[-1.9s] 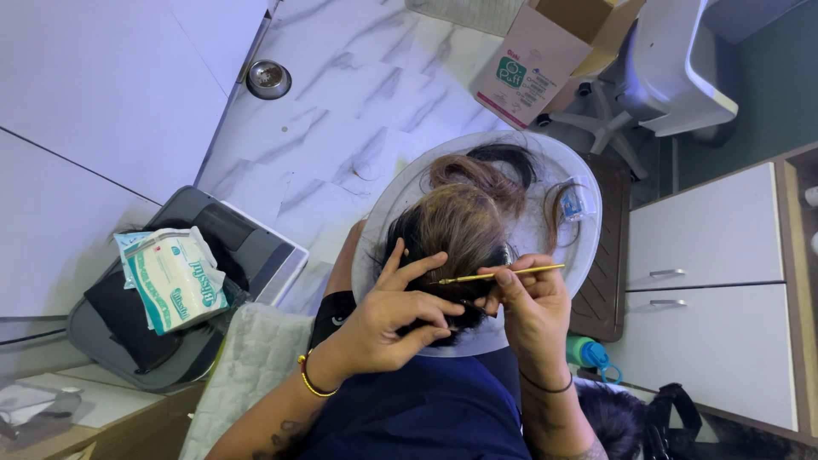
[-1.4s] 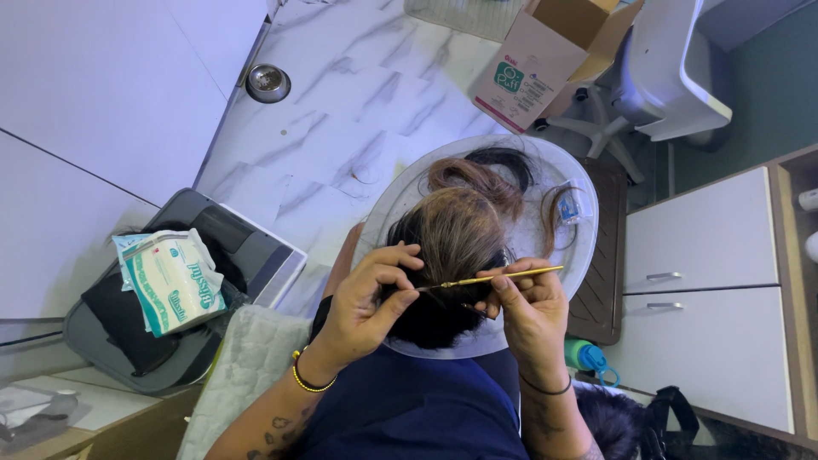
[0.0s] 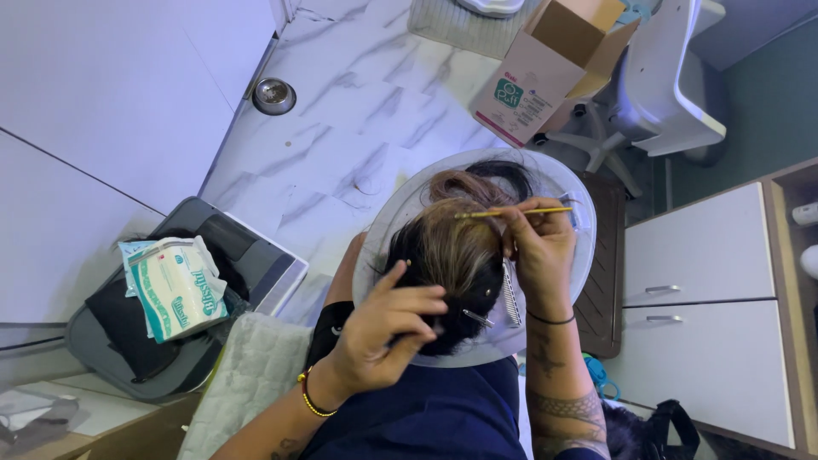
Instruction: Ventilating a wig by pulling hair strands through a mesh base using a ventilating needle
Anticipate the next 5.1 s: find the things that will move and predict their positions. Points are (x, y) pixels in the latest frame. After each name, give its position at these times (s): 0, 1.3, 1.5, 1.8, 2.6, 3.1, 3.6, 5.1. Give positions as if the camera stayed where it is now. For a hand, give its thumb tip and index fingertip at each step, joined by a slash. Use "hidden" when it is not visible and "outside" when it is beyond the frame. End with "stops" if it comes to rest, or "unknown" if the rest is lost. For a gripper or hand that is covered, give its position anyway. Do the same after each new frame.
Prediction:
gold ventilating needle: (514, 212) (506, 279) (500, 279) (501, 282) (509, 276) (513, 283) (547, 218) (507, 281)
left hand: (428, 331)/(427, 332) (450, 337)/(441, 339) (440, 331)/(435, 333) (424, 295)/(419, 290) (423, 292)/(420, 296) (423, 293)/(422, 295) (443, 346)/(440, 348) (438, 336)/(432, 337)
right hand: (511, 210)/(524, 215) (508, 280)/(522, 276) (501, 281)/(515, 274) (499, 283)/(512, 274) (509, 278)/(523, 270) (513, 279)/(527, 277) (548, 218)/(552, 221) (502, 282)/(515, 276)

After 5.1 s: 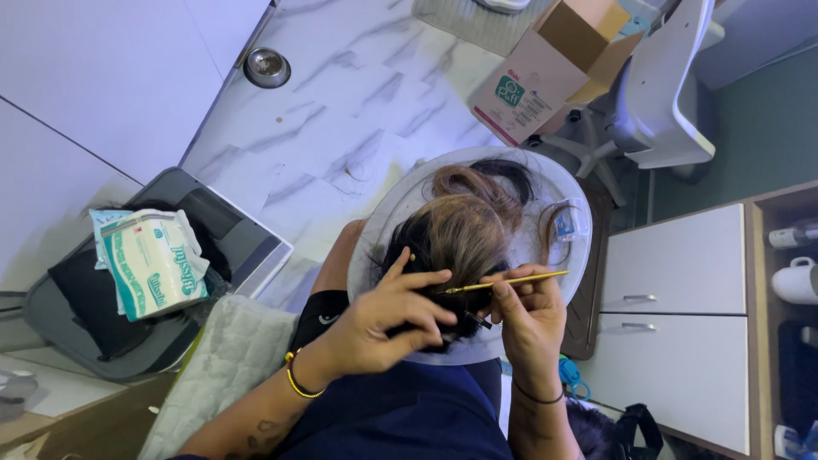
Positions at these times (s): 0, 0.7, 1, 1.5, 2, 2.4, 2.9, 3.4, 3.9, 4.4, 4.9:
gold ventilating needle: (507, 281) (505, 282) (513, 277) (512, 284) (525, 218) (550, 278) (517, 296) (505, 275) stops
left hand: (440, 334)/(433, 335) (421, 292)/(419, 297) (433, 292)/(431, 294) (428, 292)/(424, 294) (425, 323)/(423, 321) (452, 331)/(446, 334) (448, 335)/(441, 338) (452, 333)/(445, 335) (431, 303)/(425, 296) (414, 291)/(412, 294) (420, 290)/(419, 292)
right hand: (502, 282)/(515, 277) (502, 283)/(514, 275) (512, 278)/(524, 269) (515, 278)/(526, 277) (524, 216)/(531, 222) (553, 274)/(549, 275) (512, 298)/(530, 295) (508, 273)/(517, 267) (499, 284)/(513, 274) (501, 283)/(513, 277) (509, 283)/(523, 278)

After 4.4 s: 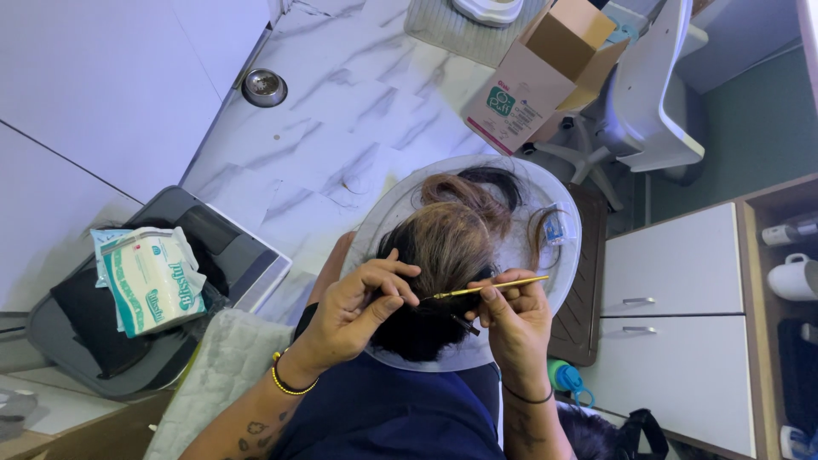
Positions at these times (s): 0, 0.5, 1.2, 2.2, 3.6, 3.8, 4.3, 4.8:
gold ventilating needle: (491, 286) (496, 285) (497, 293) (537, 264) (504, 302) (494, 292) stops
left hand: (398, 297)/(396, 300) (404, 296)/(403, 298) (408, 297)/(405, 300) (402, 296)/(400, 301) (430, 338)/(423, 341) (431, 337)/(425, 338) (411, 295)/(409, 295) (396, 294)/(395, 296)
right hand: (489, 288)/(501, 282) (497, 288)/(510, 282) (496, 294)/(509, 291) (538, 260)/(541, 267) (506, 304)/(521, 301) (499, 289)/(509, 287) (491, 293)/(502, 290) (492, 294)/(501, 291)

